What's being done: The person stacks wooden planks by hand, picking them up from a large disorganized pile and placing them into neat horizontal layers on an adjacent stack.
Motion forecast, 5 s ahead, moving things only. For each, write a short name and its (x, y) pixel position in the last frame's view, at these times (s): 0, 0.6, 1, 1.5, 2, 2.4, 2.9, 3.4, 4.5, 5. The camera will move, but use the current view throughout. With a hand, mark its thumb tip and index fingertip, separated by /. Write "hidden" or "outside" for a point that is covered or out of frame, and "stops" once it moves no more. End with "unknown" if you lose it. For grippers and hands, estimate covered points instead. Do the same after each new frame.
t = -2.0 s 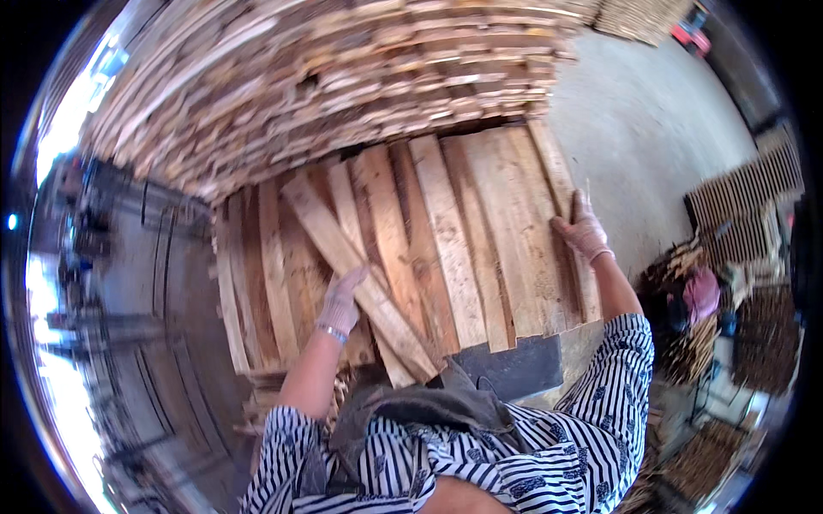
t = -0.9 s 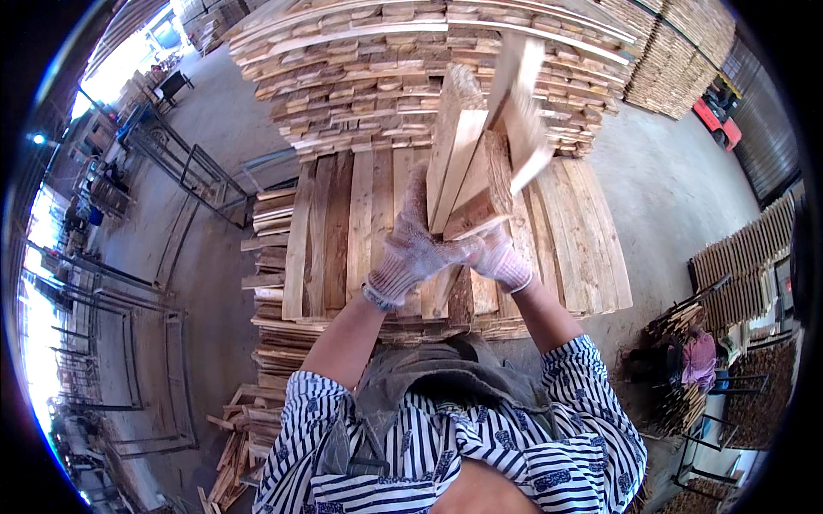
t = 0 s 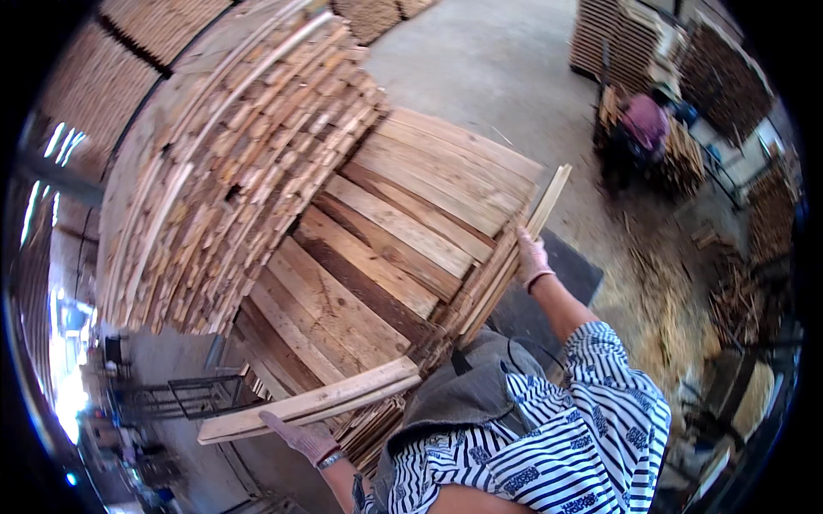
small bunch of pale wooden planks: (312, 402) (361, 436) (378, 410) (281, 454) (269, 312) (274, 293) (281, 290) (260, 306) (262, 331) (262, 331)
small bunch of tan wooden planks: (512, 251) (497, 261) (535, 228) (443, 234) (435, 238) (435, 236) (356, 160) (349, 174) (328, 207) (328, 207)
left hand: (261, 421)/(272, 406) (360, 446)/(321, 448) (355, 417)/(360, 413) (283, 443)/(274, 446) (294, 309)/(268, 288) (282, 294)/(273, 282) (285, 298)/(270, 279) (297, 293)/(278, 285) (474, 479)/(476, 474) (469, 479)/(480, 473)
right hand: (517, 225)/(522, 231) (500, 226)/(502, 230) (533, 196)/(553, 189) (475, 239)/(440, 204) (480, 240)/(443, 213) (481, 242)/(448, 216) (383, 159)/(356, 159) (371, 157)/(344, 157) (450, 467)/(446, 456) (435, 484)/(420, 471)

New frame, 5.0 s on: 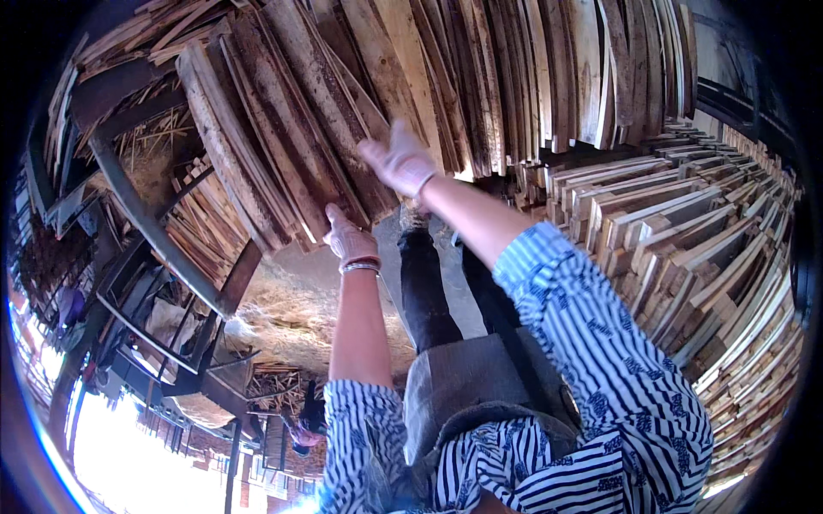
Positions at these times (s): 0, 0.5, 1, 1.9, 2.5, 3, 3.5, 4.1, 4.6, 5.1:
bunch of knotty golden planks: (289, 128) (305, 111) (341, 136) hidden hidden hidden hidden (666, 431) (671, 419) (670, 408)
bunch of brown bark-edged planks: (328, 103) (327, 62) (391, 139) (700, 495) hidden (714, 472) (707, 474) (626, 410) (631, 421) (614, 422)
left hand: (336, 206)/(329, 211) (377, 214)/(373, 211) (394, 215)/(413, 210) (559, 424)/(534, 367) (706, 472)/(746, 425) (694, 463)/(727, 439) unknown
right hand: (367, 155)/(403, 123) (363, 173)/(407, 149) (425, 237)/(443, 213) (619, 425)/(607, 368) (690, 482)/(735, 444) (690, 454)/(721, 425) (678, 459)/(702, 430) (597, 421)/(623, 411) (610, 429)/(630, 417) (603, 425)/(624, 408)

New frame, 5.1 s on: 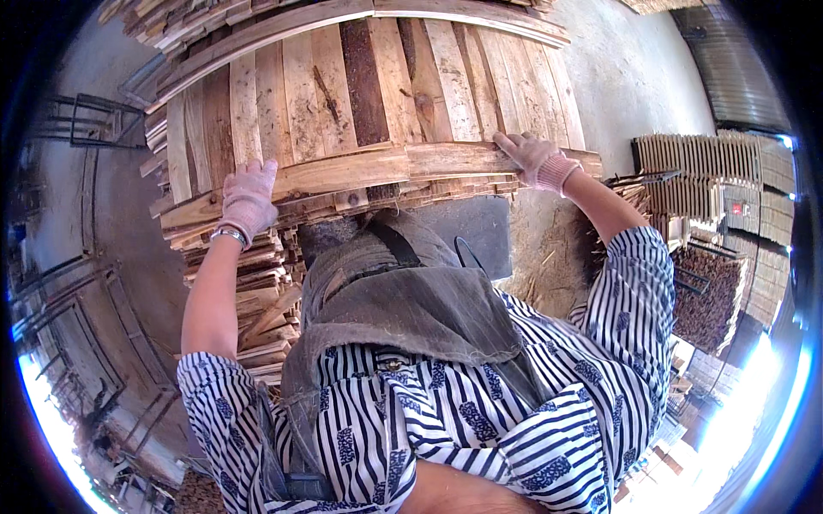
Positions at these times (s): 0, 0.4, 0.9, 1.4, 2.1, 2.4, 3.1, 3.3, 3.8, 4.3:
bunch of knotty golden planks: (285, 184) (218, 232) stops
bunch of brown bark-edged planks: (504, 161) (525, 138) stops
orange-brown wooden plank: hidden (304, 179) (191, 303) (244, 340) (276, 310) (253, 338) (261, 329) (251, 312) (266, 272) hidden
large bundle of wooden planks: (217, 373) (217, 373) (217, 373) (217, 373) (247, 355) (252, 353) (244, 340) (240, 336) (262, 320) (267, 306)
left hand: (262, 205)/(269, 168) (291, 184)/(283, 145) (205, 298)/(213, 301) (264, 375)/(269, 381) (260, 374)/(269, 367) (260, 377)/(271, 368) (256, 365)/(264, 360) (255, 357)/(261, 352) (286, 331)/(291, 324) (288, 334)/(297, 322)
right hand: (522, 173)/(499, 137) (453, 210)/(429, 178) (287, 308)/(269, 291) (270, 336)/(268, 329) (302, 296)/(307, 283) (286, 344)/(292, 335) (283, 310)/(299, 304) (273, 302)/(283, 294) (302, 268)/(316, 257) (290, 259)/(293, 247)

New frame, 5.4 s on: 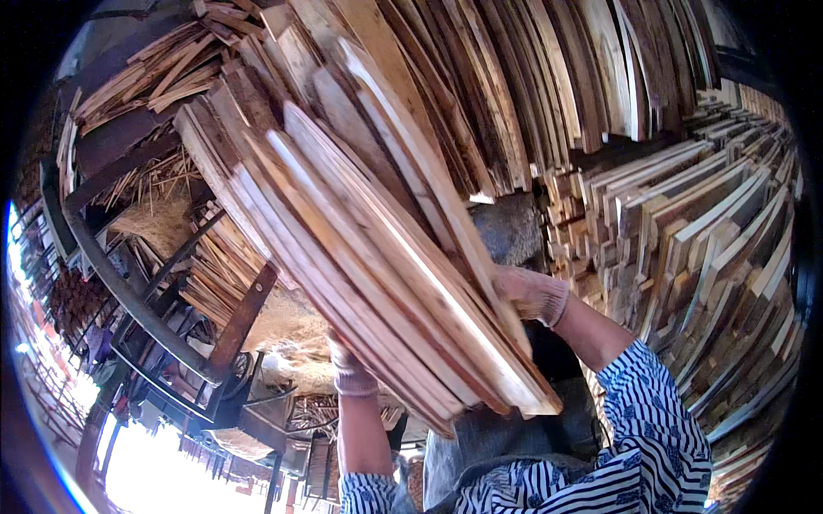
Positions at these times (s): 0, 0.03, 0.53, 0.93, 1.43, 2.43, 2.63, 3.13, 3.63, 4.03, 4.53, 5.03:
large bundle of wooden planks: (392, 263) (394, 263) (435, 303) (705, 411) hidden (734, 411) stops
long light wooden plank: hidden hidden hidden hidden hidden (728, 367) (737, 383) (744, 380) stops
wide pale wooden plank: hidden hidden hidden hidden hidden (752, 393) (752, 393) (760, 363) (752, 382) hidden (795, 260) (784, 255)
left hand: (322, 328)/(346, 288) (326, 326)/(349, 286) (368, 391)/(392, 338) outside/(566, 468) unknown
right hand: (469, 252)/(444, 248) (482, 247)/(453, 242) (536, 317)/(493, 293) (754, 394)/(722, 349) unknown

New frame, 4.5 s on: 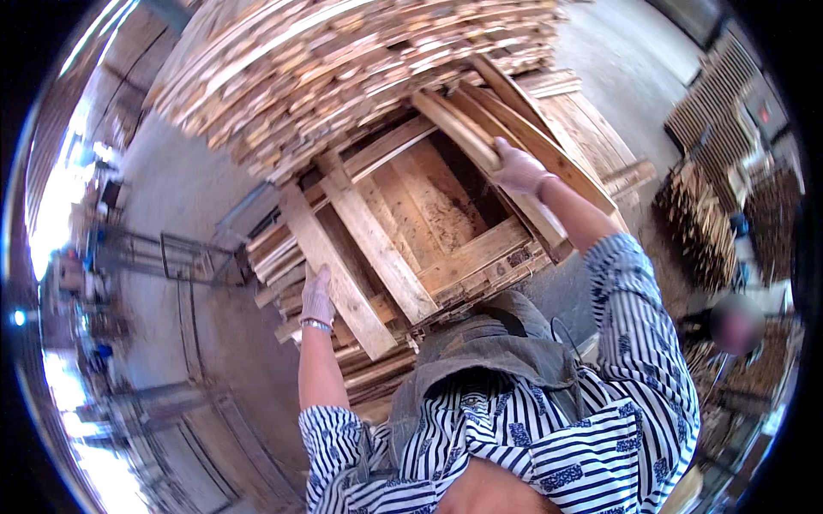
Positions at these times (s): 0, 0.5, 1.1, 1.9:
wide pale wooden plank: (334, 272) (346, 261) (343, 263) (315, 274)
brown wooden plank: (486, 164) (383, 220) (371, 231) (371, 231)
narrow tan wooden plank: hidden hidden (411, 219) (381, 233)
left hand: (326, 268)/(322, 259) (339, 251)/(331, 242) (338, 252)/(334, 250) (308, 262)/(306, 263)
right hand: (495, 176)/(494, 150) (387, 241)/(403, 205) (401, 221)/(415, 198) (375, 241)/(385, 201)

